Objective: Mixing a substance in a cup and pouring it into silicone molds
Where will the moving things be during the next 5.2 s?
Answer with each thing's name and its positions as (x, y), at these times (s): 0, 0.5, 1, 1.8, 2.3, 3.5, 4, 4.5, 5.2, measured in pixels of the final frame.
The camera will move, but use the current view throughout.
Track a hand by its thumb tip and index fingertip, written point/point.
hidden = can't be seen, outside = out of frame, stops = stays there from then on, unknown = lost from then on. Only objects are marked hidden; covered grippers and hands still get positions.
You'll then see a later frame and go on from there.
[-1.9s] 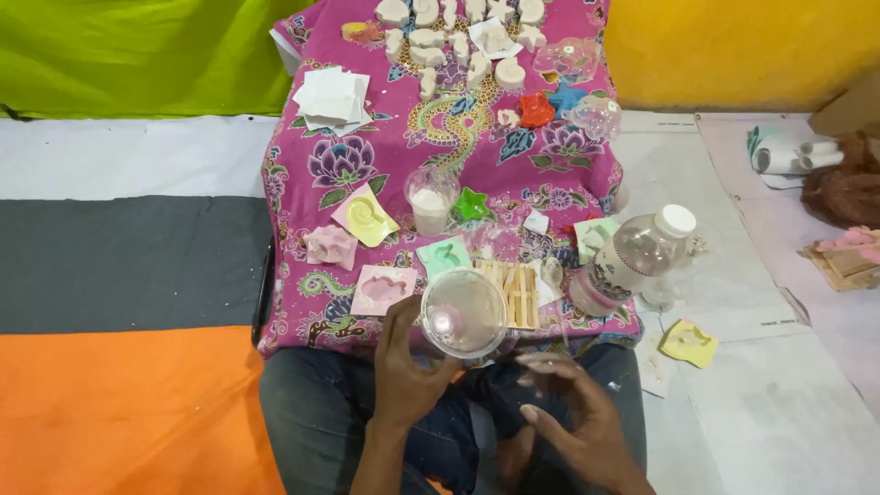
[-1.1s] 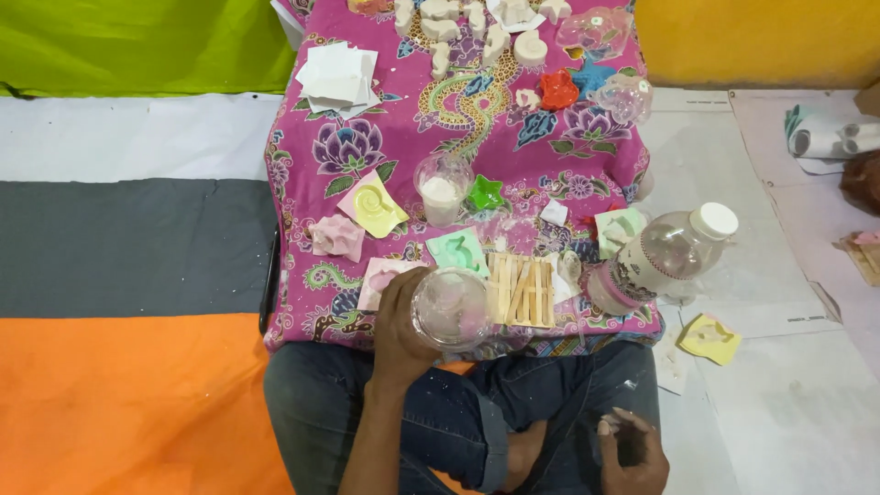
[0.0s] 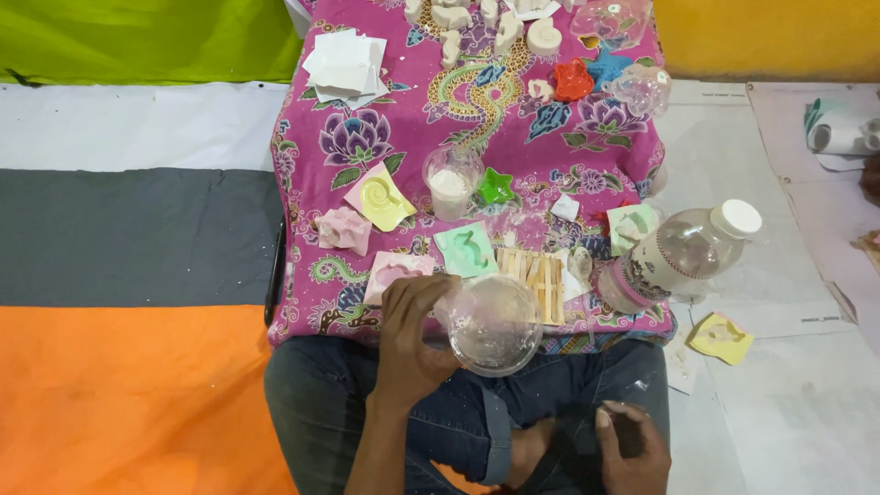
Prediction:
clear plastic cup with white residue: (487, 322) (518, 389) (512, 405) (511, 401) (489, 388) (483, 367) (464, 379) (464, 358) (479, 354)
clear plastic spoon: (587, 292) (587, 292) (587, 292) (587, 292) (587, 292) (587, 292) (583, 297) (608, 356) (499, 378)
left hand: (479, 355)/(451, 284) (497, 397)/(488, 339) (487, 410)/(487, 347) (486, 398)/(488, 347) (479, 378)/(456, 335) (465, 362)/(434, 311) (467, 376)/(436, 325) (474, 363)/(432, 311) (492, 375)/(462, 326)
right hand: (603, 414)/(607, 407) (559, 359)/(567, 345) (570, 368)/(572, 374) (540, 360)/(536, 369) (571, 380)/(579, 348) (504, 380)/(526, 319) (583, 328)/(598, 329) (694, 406)/(698, 403) (515, 412)/(517, 409)

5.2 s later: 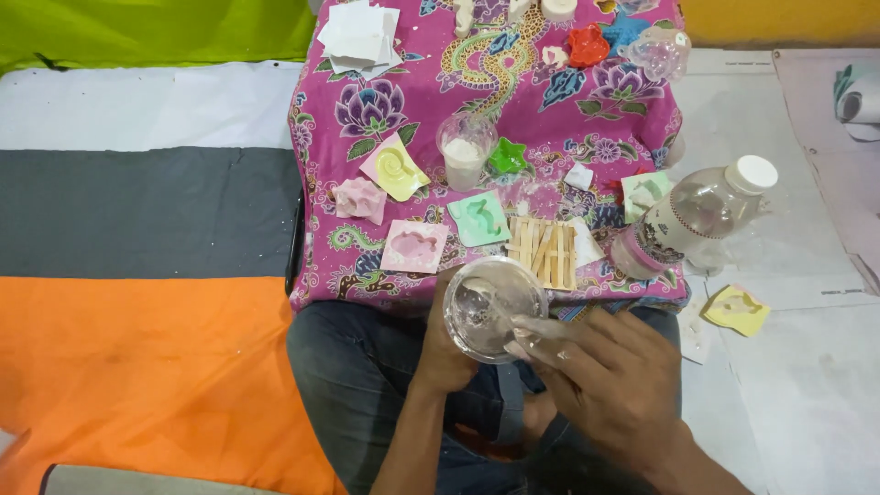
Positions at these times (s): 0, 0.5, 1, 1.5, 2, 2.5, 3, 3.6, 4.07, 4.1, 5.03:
clear plastic cup with white residue: (492, 308) (492, 322) (511, 329) (507, 351) (502, 338) (501, 341) (497, 340) (480, 329) (486, 327) (484, 327) (497, 337)
clear plastic spoon: (512, 316) (512, 330) (514, 334) (529, 357) (537, 344) (534, 357) (523, 369) (498, 362) (514, 362) stops
left hand: (505, 328)/(476, 282) (500, 319)/(469, 278) (506, 311)/(477, 281) (512, 366)/(501, 297) (499, 314)/(491, 281) (475, 309)/(482, 279) (498, 329)/(477, 277) (504, 312)/(483, 257) (466, 301)/(465, 263) (464, 302)/(463, 264) (443, 283)/(463, 269)
right hand: (527, 349)/(528, 346) (567, 392)/(547, 366) (557, 378)/(543, 366) (532, 423)/(552, 366) (554, 353)/(563, 354) (572, 387)/(563, 377) (556, 395)/(546, 384) (512, 387)/(525, 386) (525, 384)/(539, 376) (523, 382)/(537, 374) (545, 368)/(539, 363)

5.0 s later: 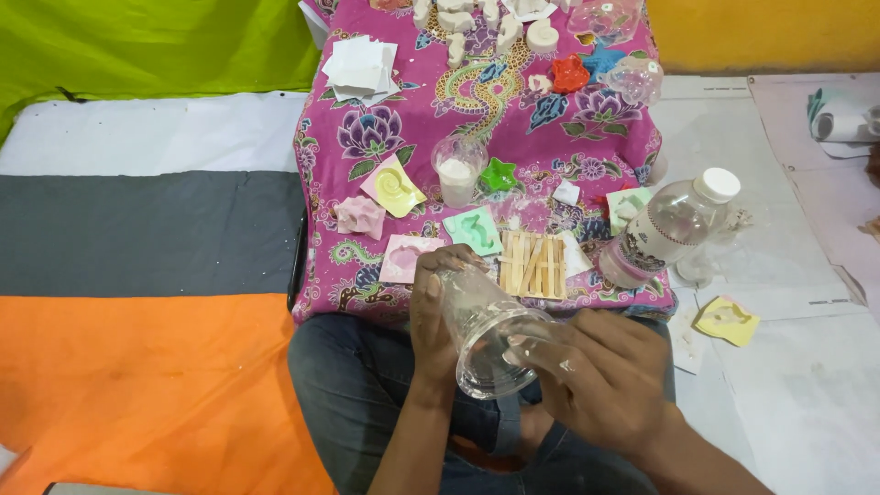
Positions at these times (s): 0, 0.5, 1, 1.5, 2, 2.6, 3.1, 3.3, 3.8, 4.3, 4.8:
clear plastic cup with white residue: (490, 331) (482, 331) (486, 330) (496, 328) (497, 321) (489, 291) (487, 289) (488, 290) (510, 317) (517, 351) (513, 350)
clear plastic spoon: (499, 334) (494, 336) (499, 333) (507, 329) (510, 321) (504, 309) (505, 312) (500, 308) (513, 324) (518, 355) (530, 361)
left hand: (439, 282)/(458, 271) (430, 279)/(451, 269) (437, 271)/(460, 271) (448, 269)/(469, 268) (443, 260)/(470, 262) (432, 263)/(445, 252) (425, 270)/(438, 256) (426, 271)/(444, 255) (453, 259)/(489, 284) (490, 284)/(504, 319) (487, 286)/(503, 308)
right hand: (530, 351)/(526, 348) (526, 353)/(523, 352) (541, 350)/(524, 352) (554, 344)/(534, 351) (538, 330)/(541, 328) (523, 340)/(545, 348) (524, 341)/(537, 345) (515, 339)/(529, 345) (539, 360)/(532, 346) (534, 378)/(540, 376) (578, 409)/(561, 392)

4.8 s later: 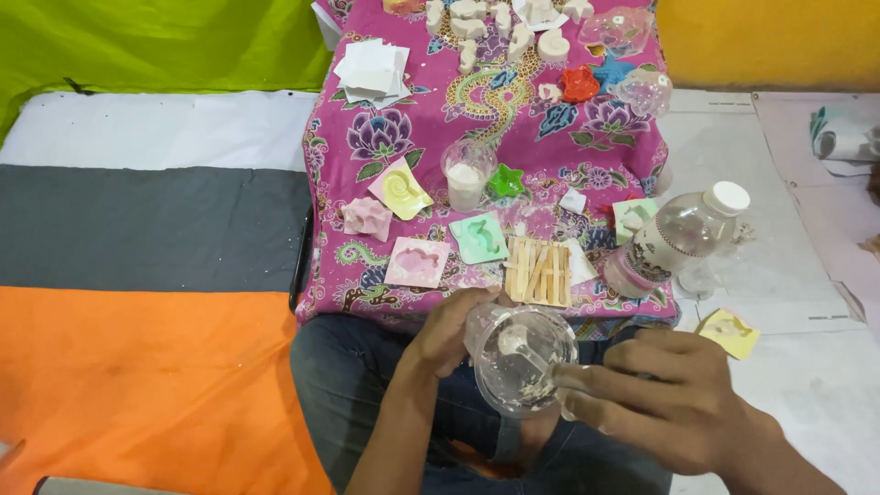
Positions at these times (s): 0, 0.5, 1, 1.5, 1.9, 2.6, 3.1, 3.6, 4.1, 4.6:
clear plastic cup with white residue: (520, 355) (505, 351) (508, 357) (499, 358) (503, 357) (503, 357) (485, 347) (489, 345) (476, 346) (479, 350)
clear plastic spoon: (545, 366) (535, 362) (537, 377) (531, 381) (540, 379) (521, 368) (506, 357) (502, 348) (496, 338) (494, 357)
left hand: (495, 290)/(510, 313) (472, 315)/(478, 281) (476, 295)/(500, 303) (459, 282)/(490, 294) (461, 286)/(490, 298) (455, 288)/(487, 286) (437, 285)/(460, 275) (433, 280)/(460, 277) (417, 289)/(442, 282) (426, 292)/(449, 282)
right hand: (593, 414)/(575, 398) (575, 394)/(570, 385) (573, 404)/(565, 392) (595, 407)/(555, 394) (579, 407)/(563, 392) (555, 409)/(551, 390) (550, 408)/(534, 387) (534, 405)/(537, 377) (526, 371)/(538, 366) (541, 379)/(521, 377)

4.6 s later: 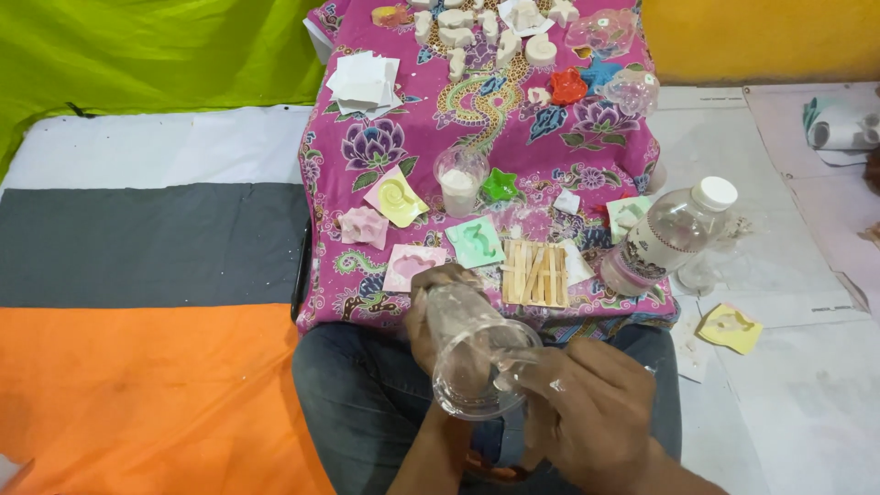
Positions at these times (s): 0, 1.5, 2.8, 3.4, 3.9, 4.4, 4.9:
clear plastic cup with white residue: (477, 351) (486, 350) (496, 343) (500, 331) (500, 327) (491, 329) (484, 332)
clear plastic spoon: (488, 355) (491, 353) (501, 348) (508, 329) (510, 334) (512, 334) (499, 334)
left hand: (423, 295)/(445, 285) (429, 287)/(459, 284) (433, 282)/(461, 276) (452, 266)/(476, 267) (454, 263)/(475, 264) (450, 261)/(469, 262) (441, 265)/(463, 263)
right hand: (534, 374)/(515, 374) (516, 430)/(513, 382) (542, 397)/(517, 368) (542, 342)/(538, 336) (529, 354)/(531, 343) (528, 351)/(530, 339) (553, 357)/(524, 354)

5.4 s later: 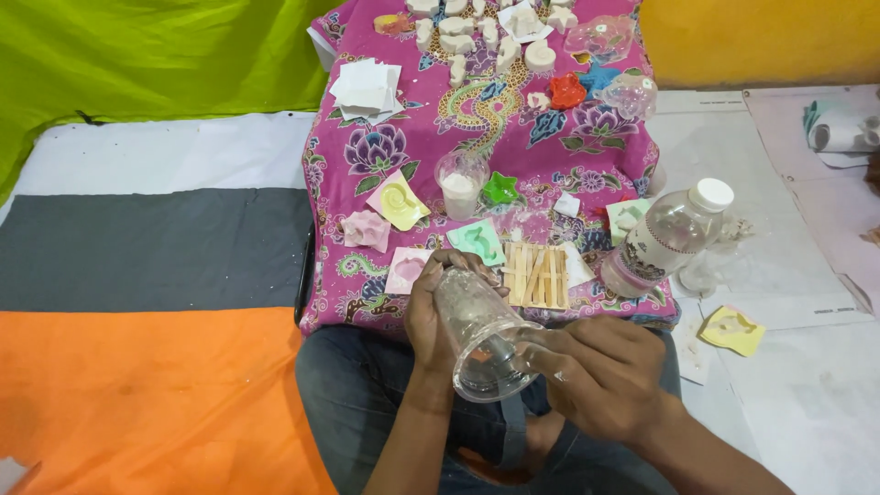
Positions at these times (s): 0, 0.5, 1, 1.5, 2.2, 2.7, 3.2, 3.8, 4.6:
clear plastic cup with white residue: (485, 336) (494, 314) (488, 292) (475, 264) (469, 273) (464, 262) (448, 321) (444, 373) (445, 372)
clear plastic spoon: (500, 342) (515, 334) (525, 322) (531, 294) (534, 300) (615, 315) (838, 281) (800, 225) (785, 246)
left hand: (439, 271)/(459, 268) (448, 258)/(470, 258) (439, 246)/(457, 249) (447, 202)/(450, 231) (459, 211)/(451, 240) (444, 217)/(452, 227) (452, 265)/(467, 274) (437, 312)/(455, 324) (440, 315)/(457, 327)
right hand: (547, 361)/(533, 358) (554, 334)/(547, 347) (558, 334)/(567, 330) (574, 301)/(565, 311) (577, 301)/(570, 300) (665, 325)/(661, 331) outside (832, 248)/(824, 238) (804, 261)/(805, 268)

